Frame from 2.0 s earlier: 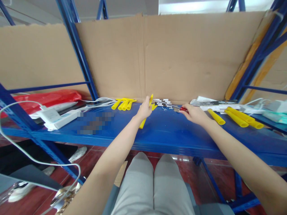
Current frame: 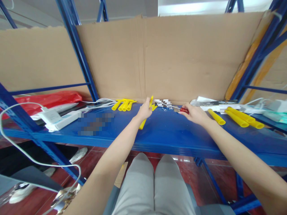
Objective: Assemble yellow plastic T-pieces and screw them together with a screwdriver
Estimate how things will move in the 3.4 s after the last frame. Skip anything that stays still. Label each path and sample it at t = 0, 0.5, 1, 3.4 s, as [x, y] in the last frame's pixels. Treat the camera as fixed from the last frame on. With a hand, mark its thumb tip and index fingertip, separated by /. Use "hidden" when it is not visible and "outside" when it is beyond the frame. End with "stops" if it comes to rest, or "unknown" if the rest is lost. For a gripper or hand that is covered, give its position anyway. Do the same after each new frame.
red-handled screwdriver: [182, 109] [182, 109] [181, 109] [186, 113]
left hand: [150, 109]/[153, 102] [150, 109]/[153, 102] [150, 108]/[152, 101] [149, 114]/[151, 109]
right hand: [180, 110]/[182, 109] [180, 110]/[182, 109] [180, 110]/[181, 111] [189, 116]/[188, 112]

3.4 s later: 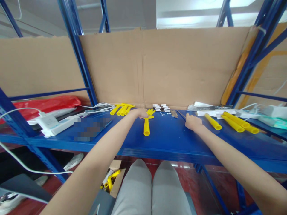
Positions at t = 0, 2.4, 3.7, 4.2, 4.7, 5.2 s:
yellow T-shaped scraper handle: [147, 124] [147, 125] [143, 111] [148, 113] [153, 114] [162, 118]
black and white card sleeve: hidden [167, 98] [160, 109] [157, 113] [156, 112] [156, 110]
left hand: [147, 119]/[150, 114] [149, 98]/[145, 93] [138, 107]/[140, 106] [147, 111]/[151, 110] [149, 108]/[152, 107] [154, 113]/[156, 112]
right hand: [186, 121]/[186, 117] [171, 98]/[173, 100] [166, 104]/[167, 108] [164, 108]/[163, 111] [163, 110]/[162, 111] [162, 109]/[161, 110]

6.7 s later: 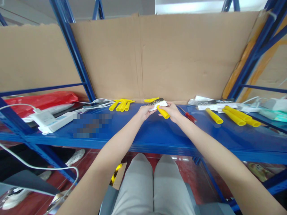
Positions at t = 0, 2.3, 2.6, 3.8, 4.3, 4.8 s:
yellow T-shaped scraper handle: [161, 109] [225, 118] stops
black and white card sleeve: [158, 105] [214, 106] [213, 107] [221, 106] stops
yellow T-shaped scraper handle: [128, 105] [128, 105] [128, 105] [134, 106] [137, 106] [148, 106]
left hand: [155, 107]/[154, 102] [149, 104]/[150, 103] [146, 103]/[147, 101] [133, 111]/[131, 105] [137, 110]/[137, 105] [147, 109]/[154, 104]
right hand: [157, 107]/[162, 103] [216, 112]/[213, 110] [216, 111]/[214, 109] [196, 105]/[196, 102] [194, 105]/[193, 103] [174, 108]/[177, 108]

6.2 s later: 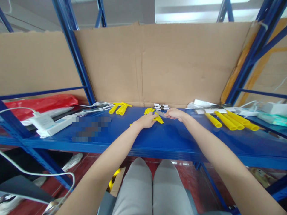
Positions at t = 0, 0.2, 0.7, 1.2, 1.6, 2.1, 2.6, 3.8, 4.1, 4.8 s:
metal scraper blade: [160, 113] [160, 115] [160, 115] [160, 116] [161, 116] [158, 119] stops
yellow plastic clamp plate: hidden hidden hidden hidden hidden hidden hidden [150, 111] [152, 112] [166, 110]
left hand: [155, 120]/[159, 116] [155, 120]/[159, 116] [155, 120]/[161, 116] [156, 120]/[161, 116] [156, 120]/[162, 118] [154, 121]/[159, 120] [152, 121]/[157, 115] [151, 121]/[152, 121] [151, 121]/[153, 120] [151, 122]/[162, 121]
right hand: [164, 115]/[166, 116] [162, 120]/[165, 120] [162, 121]/[165, 122] [160, 120]/[163, 120] [161, 120]/[163, 121] [166, 117]/[162, 116] [166, 113]/[162, 113] [151, 113]/[150, 113] [153, 109]/[151, 110] [164, 104]/[164, 102]

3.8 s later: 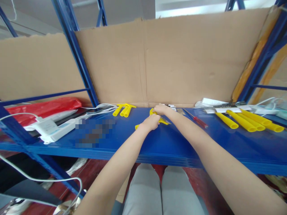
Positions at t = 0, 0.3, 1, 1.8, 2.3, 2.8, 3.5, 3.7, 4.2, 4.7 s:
yellow plastic clamp plate: [155, 112] [157, 112] [173, 110] [173, 117] [170, 117] [166, 120] [166, 120] [166, 121] [167, 117] [170, 117]
left hand: [157, 122]/[158, 123] [157, 123]/[159, 121] [157, 124]/[168, 122] [159, 123]/[166, 121] [159, 123]/[163, 116] [159, 123]/[164, 116] [160, 123]/[164, 118] [160, 123]/[165, 120] stops
right hand: [156, 113]/[155, 114] [158, 110]/[156, 111] [170, 104]/[170, 102] [168, 116]/[171, 115] [168, 115]/[170, 114] [163, 117]/[166, 117] [163, 116]/[165, 117] [162, 117]/[165, 119] [164, 115]/[168, 115] [168, 115]/[171, 114]

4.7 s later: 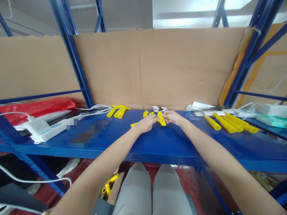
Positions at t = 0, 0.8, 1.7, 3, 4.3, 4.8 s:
yellow plastic clamp plate: [161, 119] [161, 115] [158, 112] [161, 118] stops
left hand: [154, 121]/[159, 121] [153, 120]/[159, 118] [149, 118]/[157, 113] [151, 122]/[159, 119] [156, 123]/[162, 121] [156, 123]/[161, 121]
right hand: [161, 117]/[163, 116] [160, 111]/[162, 113] [158, 118]/[161, 117] [161, 122]/[165, 123] [162, 114]/[161, 116] [162, 114]/[161, 116]

